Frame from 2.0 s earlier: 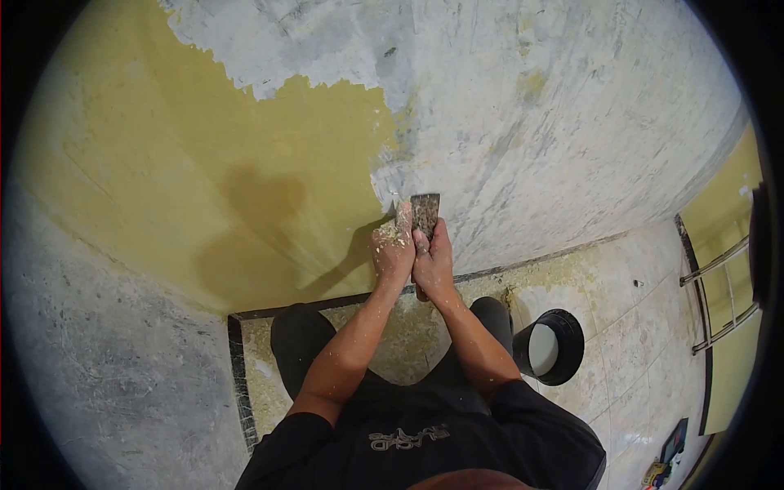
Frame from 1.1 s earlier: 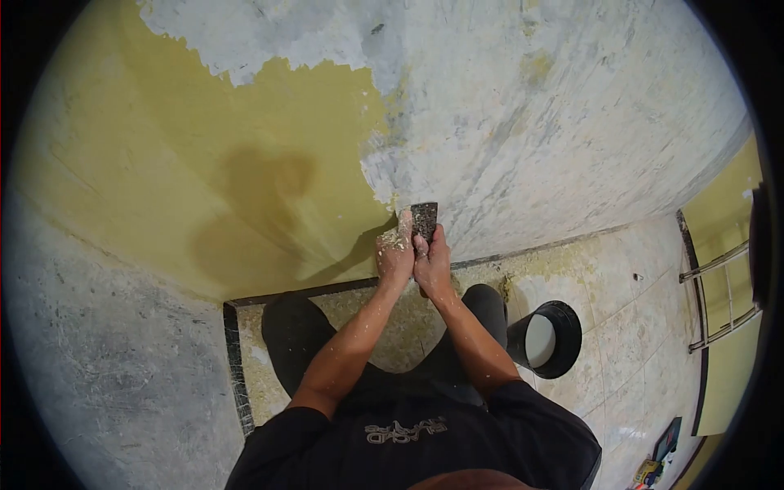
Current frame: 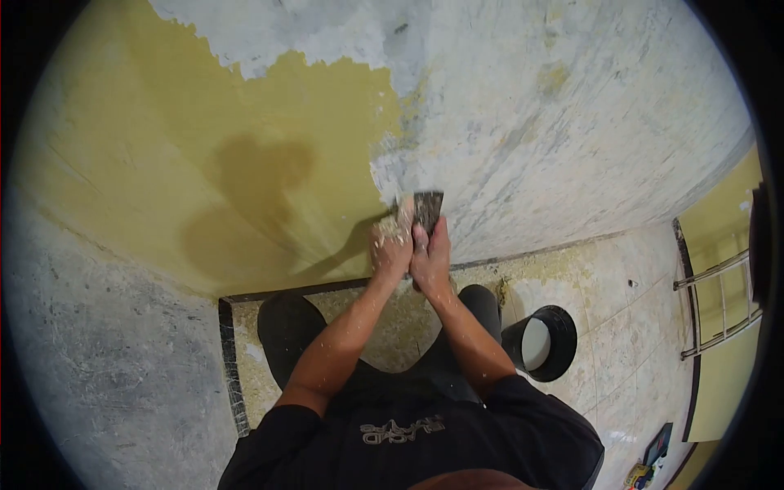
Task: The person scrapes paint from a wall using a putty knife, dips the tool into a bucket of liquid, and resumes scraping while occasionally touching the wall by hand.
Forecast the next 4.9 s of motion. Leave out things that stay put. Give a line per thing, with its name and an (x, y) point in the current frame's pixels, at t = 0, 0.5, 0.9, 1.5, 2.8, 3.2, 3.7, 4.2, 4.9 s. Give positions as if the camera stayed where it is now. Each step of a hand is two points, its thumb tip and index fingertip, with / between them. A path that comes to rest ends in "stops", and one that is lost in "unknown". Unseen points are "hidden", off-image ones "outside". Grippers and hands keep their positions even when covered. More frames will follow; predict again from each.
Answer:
metal putty knife: (425, 219) (429, 222) (429, 229) (425, 235) (419, 235) (422, 240) (421, 238) (418, 249) (417, 245)
left hand: (412, 206)/(411, 221) (415, 211)/(414, 228) (415, 213)/(415, 227) (413, 221)/(409, 233) (406, 233)/(416, 243) (405, 233)/(414, 247) (403, 235)/(413, 251) (407, 243)/(409, 253) (405, 238)/(408, 244)
right hand: (417, 226)/(423, 221) (421, 231)/(423, 226) (420, 231)/(423, 227) (419, 239)/(424, 235) (412, 240)/(420, 239) (411, 243)/(419, 241) (409, 244)/(413, 236) (411, 253)/(411, 248) (411, 247)/(413, 245)

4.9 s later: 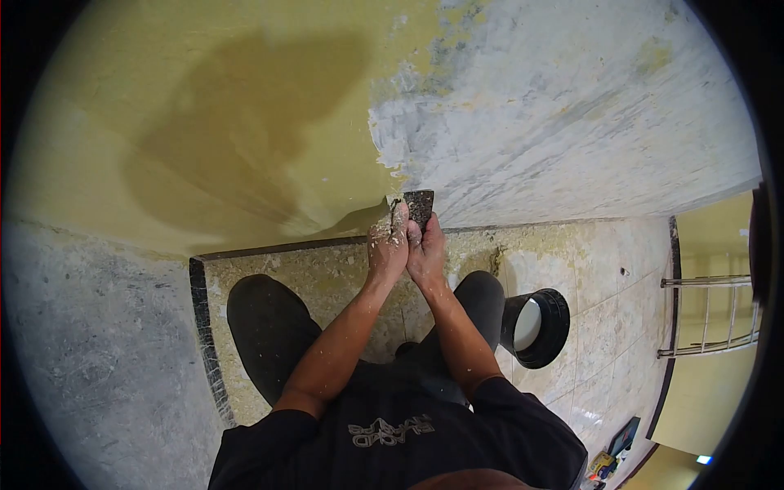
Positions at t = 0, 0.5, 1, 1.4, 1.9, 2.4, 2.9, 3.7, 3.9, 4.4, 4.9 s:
right hand: (411, 218)/(412, 214) (407, 221)/(408, 213) (408, 204)/(410, 197) (409, 214)/(410, 206) (412, 217)/(414, 213) (413, 217)/(412, 209) (413, 221)/(412, 212) (414, 216)/(414, 207) (416, 221)/(415, 213) (414, 213)/(414, 205) (416, 214)/(414, 204)

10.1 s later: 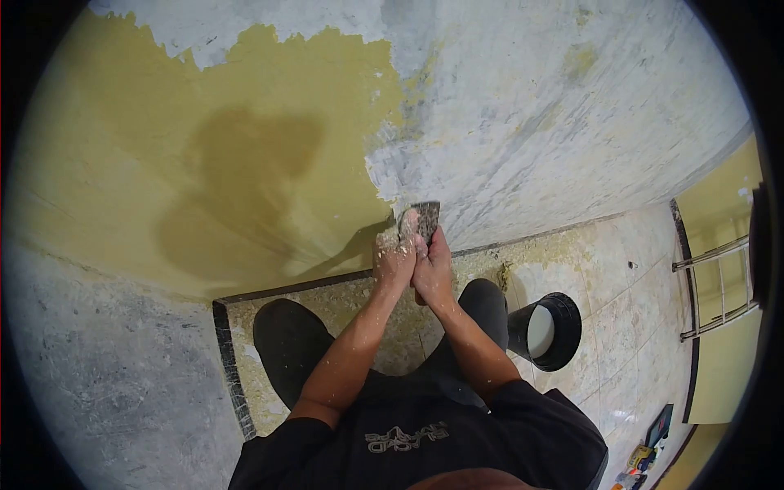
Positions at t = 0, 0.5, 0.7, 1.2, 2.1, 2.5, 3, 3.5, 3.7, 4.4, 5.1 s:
metal putty knife: (425, 227) (423, 223) (422, 222) (422, 216) (414, 244) (413, 231) (421, 232) (417, 229) (418, 222) (408, 229) (414, 247)
left hand: (416, 215)/(414, 236) (412, 212)/(410, 232) (410, 211)/(412, 233) (408, 206)/(410, 227) (406, 231)/(408, 254) (405, 225)/(404, 243) (405, 224)/(410, 236) (405, 218)/(409, 230) (405, 214)/(409, 226) (398, 218)/(400, 231) (397, 238)/(402, 247)
right hand: (416, 233)/(416, 225) (415, 233)/(416, 228) (412, 231)/(415, 224) (412, 224)/(412, 213) (408, 247)/(410, 239) (406, 238)/(407, 230) (415, 241)/(413, 229) (412, 233)/(411, 221) (411, 230)/(409, 216) (404, 234)/(404, 219) (408, 251)/(406, 240)

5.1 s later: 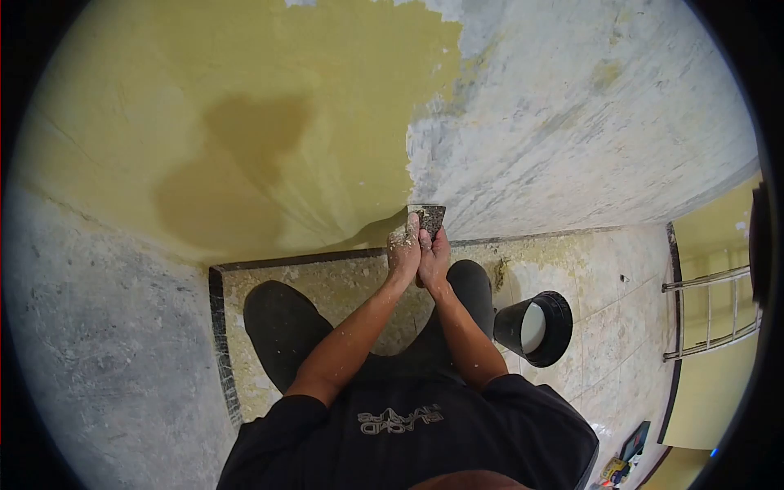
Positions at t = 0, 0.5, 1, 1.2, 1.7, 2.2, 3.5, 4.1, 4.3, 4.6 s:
metal putty knife: (428, 225) (424, 223) (430, 219) (430, 219) (431, 216) (430, 212) stops
left hand: (413, 214)/(415, 225) (409, 211)/(412, 218) (417, 211)/(420, 223) (417, 213)/(424, 220) (416, 209)/(420, 215) (414, 206)/(421, 218) (421, 207)/(424, 225) (416, 202)/(416, 217) (418, 197)/(416, 208) (417, 199)/(415, 208)
right hand: (422, 228)/(421, 219) (419, 223)/(417, 215) (425, 222)/(421, 215) (426, 223)/(423, 219) (424, 215)/(425, 212) (425, 216)/(427, 216) (426, 221)/(427, 221) (421, 215)/(421, 210) stops

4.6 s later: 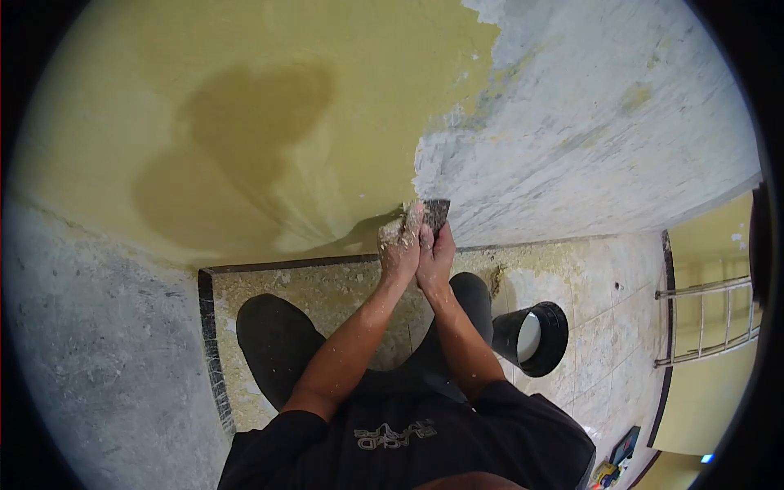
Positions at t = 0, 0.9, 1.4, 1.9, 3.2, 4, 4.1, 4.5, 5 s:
metal putty knife: (432, 222) (431, 217) (433, 215) (431, 227) (450, 237) (551, 327) (534, 326) (530, 326) (543, 331)
left hand: (419, 212)/(416, 220) (416, 205)/(416, 223) (420, 205)/(420, 220) (422, 208)/(419, 226) (397, 243)/(387, 238) (400, 277)/(398, 274) (424, 275)/(431, 269) (527, 323)/(539, 321) (515, 336)/(514, 331)
right hand: (423, 225)/(423, 220) (423, 222)/(425, 217) (425, 220)/(427, 218) (425, 225)/(425, 222) (445, 238)/(442, 240) (551, 331)/(553, 323) (538, 336)/(538, 332) (532, 340)/(531, 337) (537, 341)/(546, 334)

